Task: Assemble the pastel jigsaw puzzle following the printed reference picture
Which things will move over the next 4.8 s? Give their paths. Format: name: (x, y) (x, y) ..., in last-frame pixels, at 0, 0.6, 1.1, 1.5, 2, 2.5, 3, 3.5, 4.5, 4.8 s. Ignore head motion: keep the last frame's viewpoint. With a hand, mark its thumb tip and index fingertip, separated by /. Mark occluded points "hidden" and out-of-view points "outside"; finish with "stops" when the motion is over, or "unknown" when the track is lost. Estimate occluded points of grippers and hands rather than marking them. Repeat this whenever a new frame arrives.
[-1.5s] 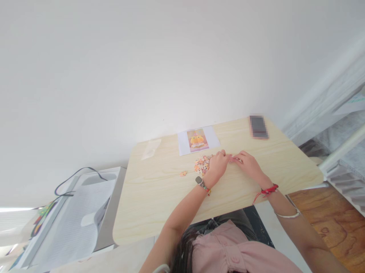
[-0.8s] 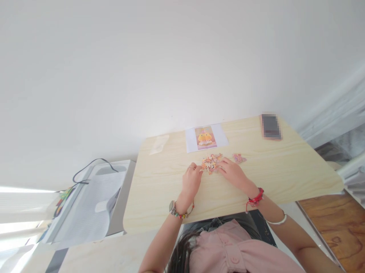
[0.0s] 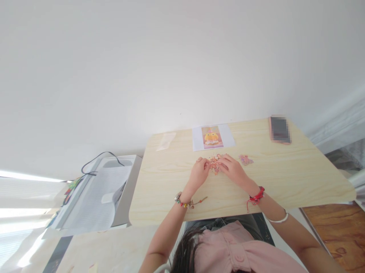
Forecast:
orange jigsaw piece: (210, 162) (203, 171) (193, 170) (197, 169) hidden hidden hidden hidden hidden hidden
pink jigsaw piece: hidden hidden hidden hidden hidden (215, 169) (241, 164) hidden hidden hidden
left hand: (209, 164)/(210, 166) (200, 173)/(201, 172) (190, 172)/(191, 174) (195, 173)/(197, 170) (207, 170)/(209, 172) (211, 168)/(211, 173) (238, 164)/(237, 165) (215, 170)/(215, 168) (211, 173)/(212, 174) (211, 172)/(211, 172)
right hand: (219, 165)/(216, 165) (209, 169)/(207, 172) (196, 170)/(197, 173) (219, 166)/(216, 168) (216, 170)/(213, 170) (221, 171)/(217, 169) (247, 167)/(244, 164) (249, 165)/(245, 161) (216, 170)/(216, 171) (218, 171)/(216, 169)

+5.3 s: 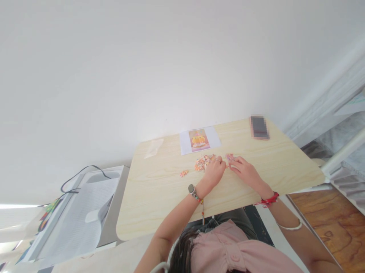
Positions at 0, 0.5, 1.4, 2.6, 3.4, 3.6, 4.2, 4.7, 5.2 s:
pink jigsaw piece: hidden hidden hidden (221, 171) (236, 159) hidden hidden hidden hidden
pastel jigsaw piece: hidden hidden hidden hidden hidden hidden (212, 175) (214, 173) (233, 160)
left hand: (223, 167)/(223, 167) (224, 162)/(224, 162) (204, 173)/(206, 174) (217, 171)/(216, 174) (224, 164)/(224, 164) (211, 175)/(211, 173) (209, 177)/(208, 177) (210, 176)/(210, 177) (229, 161)/(229, 161)
right hand: (231, 167)/(227, 165) (233, 163)/(229, 158) (211, 172)/(212, 172) (226, 170)/(224, 172) (240, 160)/(237, 160) (236, 166)/(232, 166) (218, 174)/(214, 174) (217, 173)/(216, 176) (236, 162)/(234, 163)

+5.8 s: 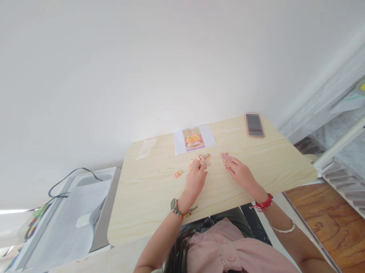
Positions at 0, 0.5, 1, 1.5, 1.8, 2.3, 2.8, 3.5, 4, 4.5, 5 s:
yellow and pink jigsaw piece: hidden hidden (209, 173) (220, 166) (225, 157) hidden hidden hidden hidden hidden hidden
left hand: (205, 172)/(205, 169) (200, 174)/(203, 175) (206, 175)/(205, 176) (215, 167)/(215, 168) (219, 159)/(221, 160) (198, 167)/(200, 164) (197, 176)/(197, 175) (205, 170)/(205, 169) (216, 159)/(218, 160) (218, 159)/(219, 159) (188, 172)/(189, 174)
right hand: (227, 167)/(223, 167) (210, 172)/(210, 175) (214, 171)/(214, 174) (225, 169)/(222, 168) (229, 159)/(227, 159) (224, 164)/(220, 164) (204, 172)/(201, 171) (235, 157)/(232, 156) (230, 159)/(227, 160) (228, 158)/(226, 159) (197, 169)/(196, 172)

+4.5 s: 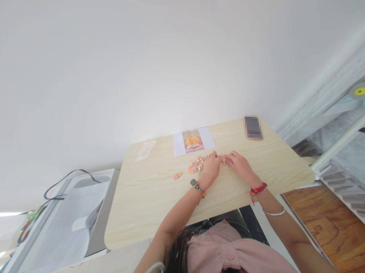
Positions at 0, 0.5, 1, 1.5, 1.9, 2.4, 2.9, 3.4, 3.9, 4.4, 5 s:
orange jigsaw piece: hidden (190, 172) (174, 181) hidden hidden hidden hidden hidden hidden hidden hidden
cream patterned jigsaw piece: hidden hidden hidden hidden hidden hidden (184, 184) (177, 181) hidden hidden hidden
left hand: (217, 161)/(219, 161) (188, 174)/(188, 176) (172, 183)/(173, 184) (219, 170)/(219, 170) (224, 163)/(226, 162) (225, 164)/(226, 164) (180, 186)/(181, 187) (176, 182)/(176, 180) (222, 165)/(222, 163) (224, 159)/(226, 160) (224, 159)/(227, 160)
right hand: (227, 160)/(225, 161) (196, 171)/(196, 174) (183, 178)/(182, 179) (239, 166)/(235, 165) (234, 165)/(232, 165) (234, 165)/(232, 167) (187, 183)/(188, 184) (204, 175)/(203, 177) (234, 161)/(232, 161) stops

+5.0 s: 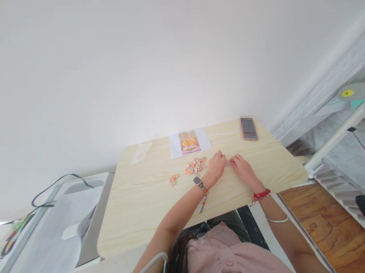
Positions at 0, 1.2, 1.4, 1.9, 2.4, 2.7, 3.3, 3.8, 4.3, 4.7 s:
yellow-orange jigsaw piece: hidden hidden hidden hidden hidden hidden hidden hidden (197, 171) (177, 180)
left hand: (221, 161)/(224, 161) (179, 182)/(180, 180) (191, 181)/(192, 181) (195, 177)/(196, 177) (220, 161)/(223, 161) (202, 165)/(203, 164) (197, 173)/(196, 171) (196, 172)/(196, 171) (194, 173)/(193, 174) (173, 184)/(175, 185)
right hand: (231, 162)/(229, 164) (196, 175)/(194, 176) (205, 176)/(202, 176) (205, 174)/(203, 177) (227, 160)/(227, 162) (223, 164)/(220, 163) (202, 168)/(198, 166) (202, 167)/(201, 169) (201, 168)/(200, 170) (182, 179)/(181, 181)

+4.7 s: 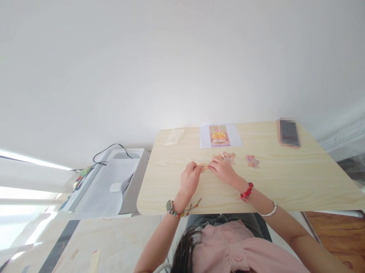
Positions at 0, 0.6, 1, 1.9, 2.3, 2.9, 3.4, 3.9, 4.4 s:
pink jigsaw piece: hidden hidden hidden hidden hidden hidden (219, 166) (217, 173) (234, 164)
left hand: (201, 170)/(201, 171) (201, 171)/(203, 169) (211, 164)/(213, 165) (197, 171)/(197, 169) (195, 172)/(196, 168) (214, 165)/(215, 166) (215, 170)/(216, 170) (214, 176)/(213, 176) (228, 165)/(229, 166)
right hand: (210, 167)/(208, 169) (226, 164)/(223, 165) (222, 164)/(220, 164) (203, 168)/(202, 169) (217, 165)/(215, 167) (219, 165)/(219, 166) (223, 167)/(220, 167) (220, 171)/(218, 172) (237, 165)/(236, 166)

